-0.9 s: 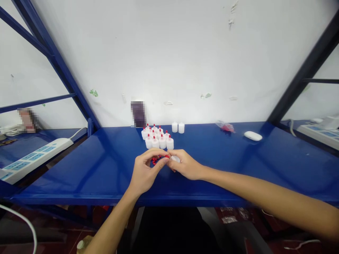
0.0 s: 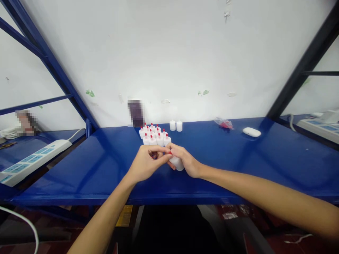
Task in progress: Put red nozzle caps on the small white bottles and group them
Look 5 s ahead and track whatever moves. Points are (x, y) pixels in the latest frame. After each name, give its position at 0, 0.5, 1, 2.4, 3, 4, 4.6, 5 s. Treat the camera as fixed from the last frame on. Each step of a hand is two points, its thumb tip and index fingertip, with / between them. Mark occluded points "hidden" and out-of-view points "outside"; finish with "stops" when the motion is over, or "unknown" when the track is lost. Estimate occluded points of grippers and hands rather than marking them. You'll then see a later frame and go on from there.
small white bottle: (175, 160) (161, 149) stops
small white bottle: hidden (180, 161) (186, 152) (177, 155) (179, 155) hidden hidden (176, 153)
red nozzle cap: (171, 151) (160, 145) stops
left hand: (170, 154)/(169, 154) (162, 147)/(161, 146) (156, 154)/(158, 155) (167, 145)/(166, 144) (158, 144)/(158, 140) (166, 155)/(166, 156) (165, 159)/(167, 158) (162, 157)/(157, 162)
right hand: (170, 150)/(167, 158) (174, 149)/(174, 162) (185, 144)/(180, 152) (172, 145)/(168, 152) (173, 145)/(169, 150) (168, 152)/(171, 157) (168, 158)/(172, 159) (171, 154)/(173, 155)

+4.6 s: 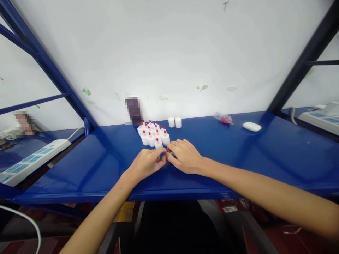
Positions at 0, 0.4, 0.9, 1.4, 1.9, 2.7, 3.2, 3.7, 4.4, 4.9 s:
small white bottle: hidden (174, 150) (174, 151) (174, 152) hidden hidden hidden (184, 145) (173, 147) (171, 149)
left hand: (164, 156)/(165, 155) (160, 153)/(156, 159) (150, 151)/(152, 151) (155, 156)/(159, 156) (163, 155)/(164, 155) (165, 156)/(167, 154) (168, 150)/(169, 150) (158, 136)/(159, 133) (157, 155)/(161, 154) (163, 155)/(164, 155)
right hand: (167, 154)/(170, 155) (169, 150)/(171, 151) (169, 151)/(170, 151) (169, 152)/(171, 153) (168, 157)/(169, 154) (164, 156)/(166, 159) (167, 151)/(170, 157) (183, 135)/(178, 139) (172, 148)/(168, 151) (173, 149)/(172, 153)

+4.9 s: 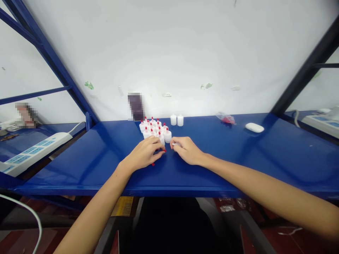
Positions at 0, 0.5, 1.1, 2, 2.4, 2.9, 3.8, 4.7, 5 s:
red nozzle cap: (164, 150) (165, 148) (165, 146) (166, 144) (169, 141) hidden hidden hidden hidden
left hand: (164, 152)/(165, 152) (165, 149)/(166, 149) (169, 152)/(173, 152) (166, 147)/(167, 144) (155, 148)/(156, 147) (168, 146)/(169, 144) (181, 144)/(180, 142) (167, 139)/(168, 137) (165, 137)/(165, 130)
right hand: (174, 146)/(173, 151) (170, 150)/(168, 153) (168, 150)/(173, 153) (180, 138)/(176, 132) (181, 137)/(178, 141) (175, 141)/(177, 152) (177, 143)/(178, 145) (190, 105)/(185, 103) (181, 106)/(177, 105)

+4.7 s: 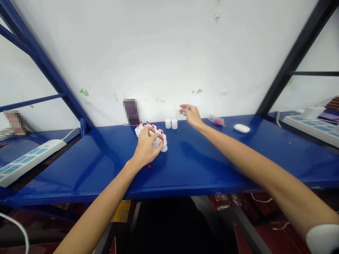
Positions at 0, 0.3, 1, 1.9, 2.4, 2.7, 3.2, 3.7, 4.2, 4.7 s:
small white bottle: (174, 124) (174, 124) (180, 128) (161, 160) (163, 161) (165, 162) (166, 159) (167, 161) (166, 157) (165, 151)
red nozzle cap: hidden hidden hidden (157, 161) (160, 165) (161, 162) (161, 161) (163, 161) (161, 153) (160, 146)
left hand: (163, 141)/(163, 140) (160, 140)/(160, 133) (147, 159)/(148, 156) (154, 164)/(156, 164) (157, 165)/(161, 166) (158, 164)/(162, 164) (159, 163)/(161, 162) (161, 164)/(164, 161) (164, 166)/(169, 166) (162, 148)/(161, 146)
right hand: (184, 109)/(179, 107) (175, 110)/(172, 109) (179, 121)/(178, 125) (161, 162)/(160, 166) (161, 166)/(163, 167) (164, 162)/(163, 166) (162, 163)/(160, 168) (160, 165)/(160, 167) (161, 167)/(172, 174) (168, 145)/(163, 151)

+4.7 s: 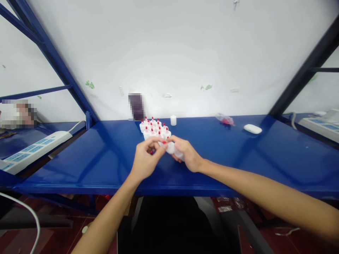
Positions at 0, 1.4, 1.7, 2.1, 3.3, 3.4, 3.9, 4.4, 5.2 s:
small white bottle: (173, 149) hidden hidden hidden (179, 158) (180, 159) (174, 151) (171, 146) (171, 147)
left hand: (167, 145)/(166, 143) (158, 148)/(157, 148) (159, 149)/(159, 149) (157, 146)/(154, 149) (173, 153)/(175, 150) (174, 152)/(175, 151) (172, 153)/(174, 150) (147, 146)/(153, 146) (152, 144)/(151, 144)
right hand: (174, 142)/(167, 149) (173, 147)/(173, 152) (173, 145)/(170, 146) (172, 147)/(168, 145) (169, 150)/(168, 152) (171, 150)/(167, 151) (169, 152)/(169, 151) (168, 150)/(171, 142) (180, 135)/(179, 144)

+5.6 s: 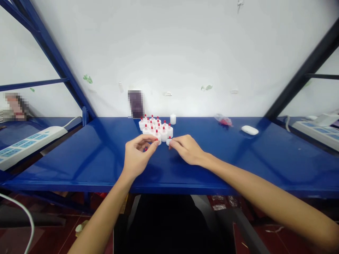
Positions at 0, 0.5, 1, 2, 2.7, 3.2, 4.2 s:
left hand: (160, 141)/(158, 139) (177, 151)/(176, 151) (178, 153)/(179, 155) (142, 138)/(139, 146) (152, 151)/(153, 148) (153, 147)/(152, 148) (176, 161)/(176, 163)
right hand: (170, 141)/(172, 153) (172, 147)/(168, 153) (172, 151)/(170, 152) (168, 141)/(170, 135) (168, 142)/(172, 134) (168, 141)/(172, 137) (175, 159)/(166, 151)

